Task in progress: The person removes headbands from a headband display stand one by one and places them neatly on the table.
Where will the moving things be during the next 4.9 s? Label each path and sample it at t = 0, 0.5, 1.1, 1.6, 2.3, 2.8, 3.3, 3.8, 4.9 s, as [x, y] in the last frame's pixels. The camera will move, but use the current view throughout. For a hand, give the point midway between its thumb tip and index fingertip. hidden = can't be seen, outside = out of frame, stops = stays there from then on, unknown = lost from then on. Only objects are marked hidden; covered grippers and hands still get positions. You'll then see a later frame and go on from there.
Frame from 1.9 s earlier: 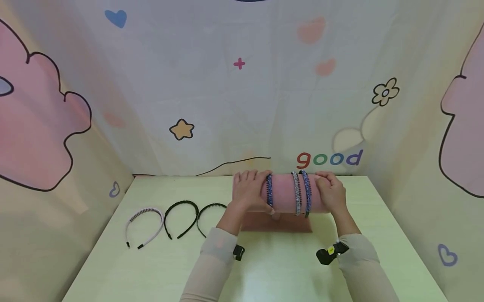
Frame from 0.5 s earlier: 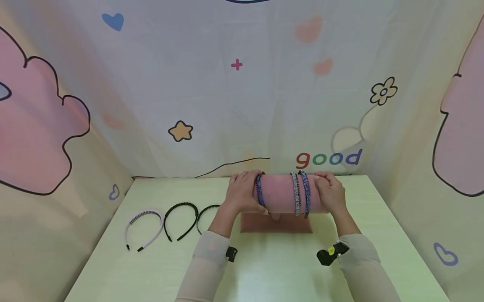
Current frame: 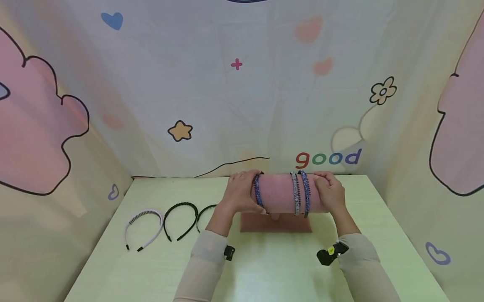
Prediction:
dark blue rhinestone headband: [257, 190] [262, 190] [255, 191] [255, 192] [249, 191] [247, 191] [246, 192] [245, 191] [241, 192]
left hand: [264, 188] [265, 188] [262, 188] [263, 189] [256, 189] [254, 188] [254, 188] [253, 188] [250, 189]

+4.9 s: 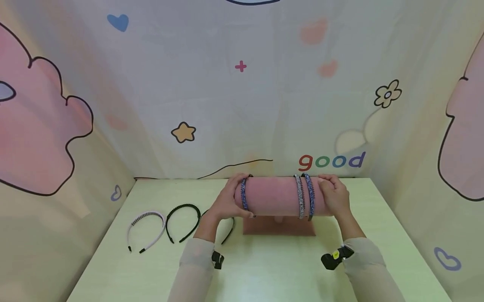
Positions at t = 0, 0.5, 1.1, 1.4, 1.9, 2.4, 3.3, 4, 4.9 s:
dark blue rhinestone headband: [244, 195] [244, 194] [239, 193] [237, 193] [235, 195] [227, 197] [224, 214] [219, 224] [214, 235]
left hand: [253, 191] [253, 192] [249, 190] [247, 190] [245, 193] [239, 194] [232, 207] [224, 219] [217, 230]

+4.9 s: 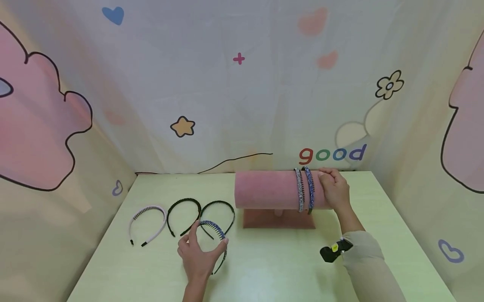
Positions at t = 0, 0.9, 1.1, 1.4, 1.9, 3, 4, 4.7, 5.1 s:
dark blue rhinestone headband: [214, 229] [214, 239] [214, 240] [216, 240] [215, 240] [209, 239] stops
left hand: [218, 224] [218, 238] [219, 239] [221, 239] [219, 238] [221, 226] [244, 202] [262, 192] [277, 190]

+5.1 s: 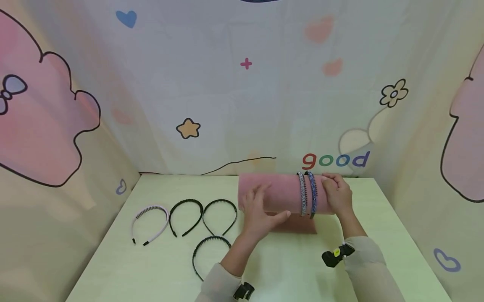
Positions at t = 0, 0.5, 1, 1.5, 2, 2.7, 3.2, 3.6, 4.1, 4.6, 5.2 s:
silvery light blue rhinestone headband: [303, 194] [303, 194] [303, 194] [303, 194] [303, 192] [304, 192] [304, 193] [303, 192] [301, 192] [295, 191] [286, 191]
left hand: [279, 193] [286, 187] [296, 185] [302, 179] [305, 177] [306, 182] [305, 186] [304, 186] [301, 186] [297, 186] [290, 186]

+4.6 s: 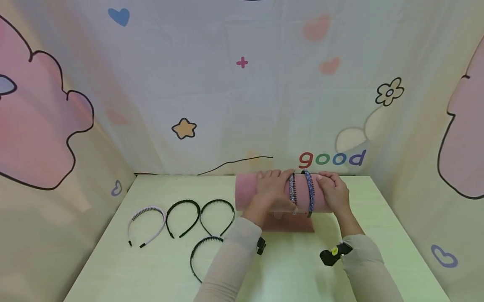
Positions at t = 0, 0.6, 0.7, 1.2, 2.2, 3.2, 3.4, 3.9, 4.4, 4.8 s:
silvery light blue rhinestone headband: [293, 190] [284, 191] [282, 190] [274, 190] [264, 191] [257, 190] [254, 190] [252, 190] [251, 190] [248, 190]
left hand: [295, 186] [287, 186] [285, 186] [278, 187] [268, 185] [263, 186] [262, 187] [259, 186] stops

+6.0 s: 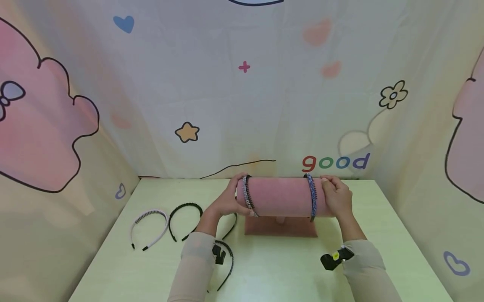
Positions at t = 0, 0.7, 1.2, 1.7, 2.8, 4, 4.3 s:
silvery light blue rhinestone headband: [246, 194] [244, 194] [241, 193] [236, 193] [228, 197] [227, 214] [227, 220]
left hand: [252, 189] [251, 190] [248, 190] [245, 189] [239, 193] [232, 207] [231, 211]

